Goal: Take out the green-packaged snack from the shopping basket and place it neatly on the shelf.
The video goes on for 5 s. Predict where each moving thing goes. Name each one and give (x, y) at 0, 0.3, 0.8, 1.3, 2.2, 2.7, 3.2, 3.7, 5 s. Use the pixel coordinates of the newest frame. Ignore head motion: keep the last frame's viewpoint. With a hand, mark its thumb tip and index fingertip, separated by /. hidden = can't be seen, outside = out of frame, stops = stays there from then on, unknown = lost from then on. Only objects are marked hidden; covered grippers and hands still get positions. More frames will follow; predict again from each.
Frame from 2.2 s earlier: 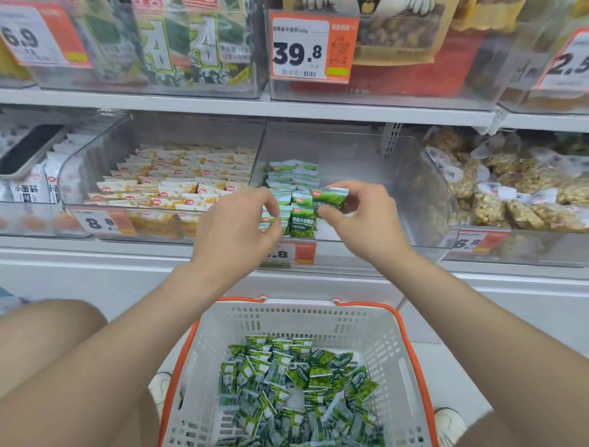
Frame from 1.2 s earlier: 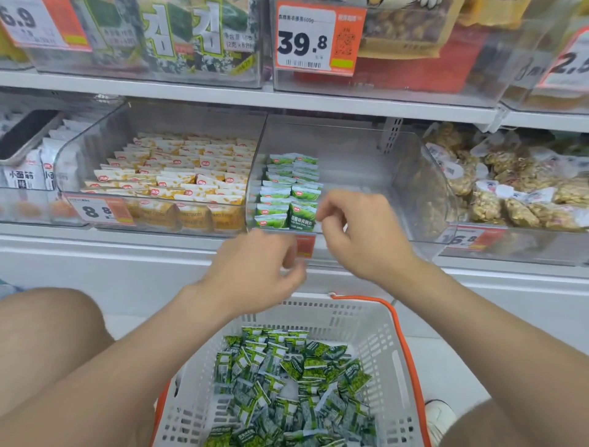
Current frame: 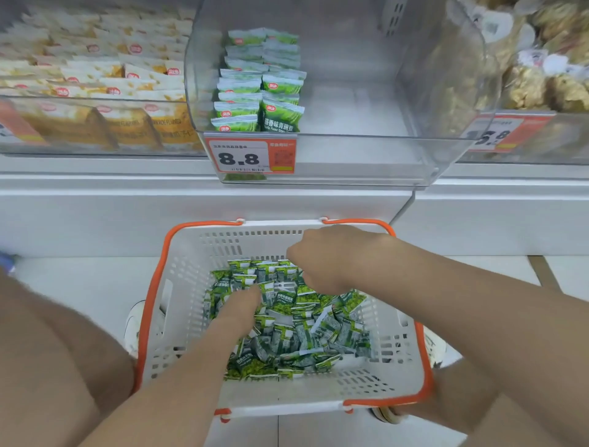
green snack packet: hidden (277, 264) (301, 199) (310, 88) (282, 119) stops
green snack packet: hidden hidden hidden hidden hidden hidden hidden (304, 231) (281, 139)
left hand: (250, 319)/(257, 303) (288, 288)/(289, 271) (304, 235)/(295, 177) (207, 102)/(216, 76) (269, 186)/(258, 180) (259, 322)/(263, 315) (261, 312)/(259, 317) (289, 218)/(310, 223) (222, 143)/(228, 150)
right hand: (313, 261)/(312, 266) (308, 253)/(295, 240) (302, 208)/(299, 172) (307, 88)/(318, 72) (308, 145)/(301, 155) (328, 297)/(322, 302) (312, 284)/(308, 290) (314, 253)/(301, 222) (296, 133)/(299, 135)

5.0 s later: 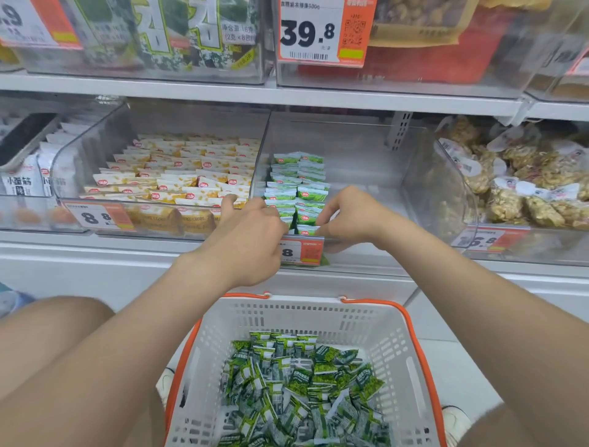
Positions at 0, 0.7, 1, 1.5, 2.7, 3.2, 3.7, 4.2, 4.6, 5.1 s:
green snack packet: hidden hidden hidden hidden (354, 206) (337, 239) (314, 229) (303, 227) stops
left hand: (268, 241)/(272, 246) (284, 382)/(279, 388) (263, 424)/(279, 411) (274, 401)/(269, 412) (296, 207)/(308, 208) (309, 235)/(307, 222) (285, 204)/(296, 191) (251, 206)/(268, 189) (287, 198)/(299, 184) (299, 370)/(295, 375)
right hand: (322, 233)/(325, 235) (344, 386)/(347, 393) (349, 377)/(344, 384) (341, 363)/(334, 370) (348, 205)/(358, 192) (342, 234)/(340, 232) (317, 253)/(321, 232) (310, 245)/(308, 234) (318, 218)/(332, 212) (354, 384)/(360, 390)

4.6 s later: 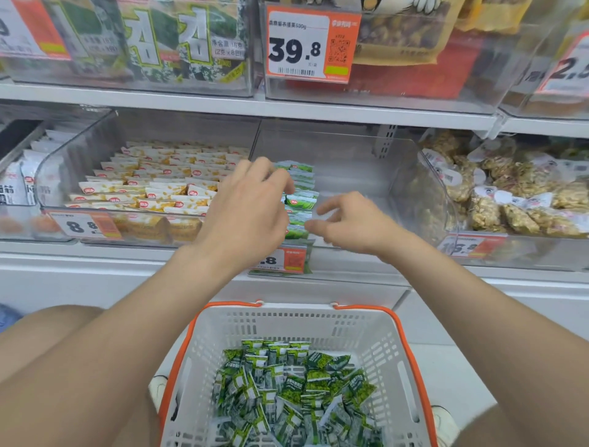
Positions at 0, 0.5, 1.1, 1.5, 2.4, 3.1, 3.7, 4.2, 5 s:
green snack packet: hidden hidden hidden hidden (338, 282) (343, 194) (323, 177) (326, 172) (321, 176)
left hand: (276, 208)/(288, 194) (289, 379)/(285, 384) (234, 425)/(251, 420) (231, 430)/(251, 423) (329, 298)/(328, 290) (275, 192)/(277, 190) (260, 203)/(266, 206) (255, 200)/(273, 202) (254, 201)/(277, 196)
right hand: (307, 227)/(321, 221) (343, 391)/(349, 398) (336, 403)/(335, 409) (336, 407)/(335, 414) (339, 282)/(341, 285) (349, 193)/(363, 201) (325, 175)/(338, 180) (314, 193)/(309, 198) (331, 182)/(332, 180)

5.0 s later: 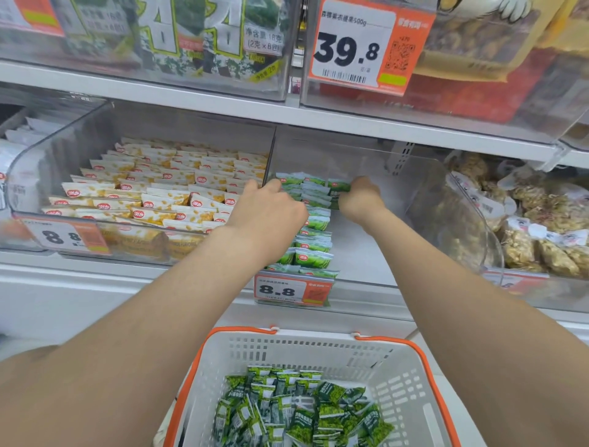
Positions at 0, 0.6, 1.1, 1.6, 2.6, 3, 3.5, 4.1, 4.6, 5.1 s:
green snack packet: hidden hidden hidden hidden (374, 332) (389, 269) (351, 212) (337, 200) (343, 203) (343, 203)
left hand: (268, 218)/(294, 213) (339, 243)/(335, 238) (259, 391)/(262, 405) (215, 419)/(223, 418) (371, 298)/(380, 319) (382, 305)/(376, 275) (346, 261)/(323, 241) (343, 260)/(313, 247) (326, 361)/(317, 350) outside
right hand: (349, 200)/(350, 197) (387, 217)/(363, 213) (366, 429)/(366, 437) (340, 418)/(337, 428) (373, 321)/(377, 326) (394, 271)/(391, 269) (349, 205)/(362, 193) (342, 207)/(344, 210) (363, 390)/(346, 378) outside

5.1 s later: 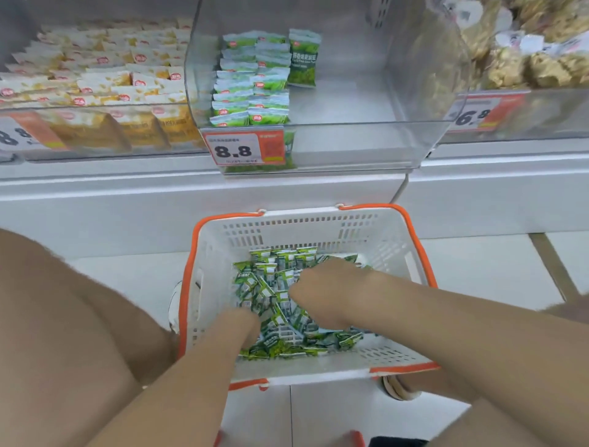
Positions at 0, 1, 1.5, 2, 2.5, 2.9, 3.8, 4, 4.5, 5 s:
green snack packet: hidden (304, 239) (312, 139) (328, 70) (306, 69) stops
left hand: (238, 335)/(246, 325) (296, 233)/(317, 226) (311, 159)/(324, 147) (285, 88)/(273, 83) (279, 105)/(262, 113) (274, 87)/(268, 87) (251, 272)/(260, 247) (254, 277)/(261, 253) (271, 301)/(276, 287) (299, 223)/(317, 219)
right hand: (320, 295)/(316, 301) (332, 246)/(303, 221) (319, 121)/(319, 141) (320, 66)/(337, 72) (300, 68)/(325, 46) (320, 55)/(318, 71) (306, 241)/(306, 244) (310, 241)/(313, 245) (310, 251)/(313, 256) (330, 240)/(305, 204)

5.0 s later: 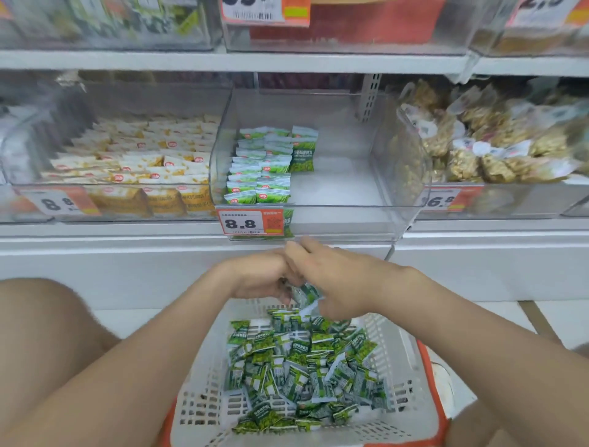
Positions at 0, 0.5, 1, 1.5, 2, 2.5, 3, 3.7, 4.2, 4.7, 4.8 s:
green snack packet: (306, 298) (330, 192) (319, 155) (315, 165) (302, 159) stops
green snack packet: hidden hidden hidden hidden hidden hidden hidden hidden (307, 297) (320, 203) (321, 193)
left hand: (295, 285)/(311, 281) (318, 179)/(326, 185) (307, 170)/(300, 155) (285, 189)/(272, 172) (278, 188)/(265, 189) (281, 199)/(273, 205) (270, 371)/(268, 372) (260, 403)/(250, 410) (292, 283)/(311, 284) (309, 205)/(321, 200) (310, 197)/(319, 189)
right hand: (322, 302)/(300, 269) (306, 205)/(307, 186) (317, 148)/(318, 162) (314, 165)/(329, 169) (305, 160)/(317, 152) (303, 190)/(292, 188) (327, 358)/(328, 365) (315, 356)/(312, 358) (323, 316)/(303, 282) (321, 199)/(322, 197) (322, 188)/(322, 189)

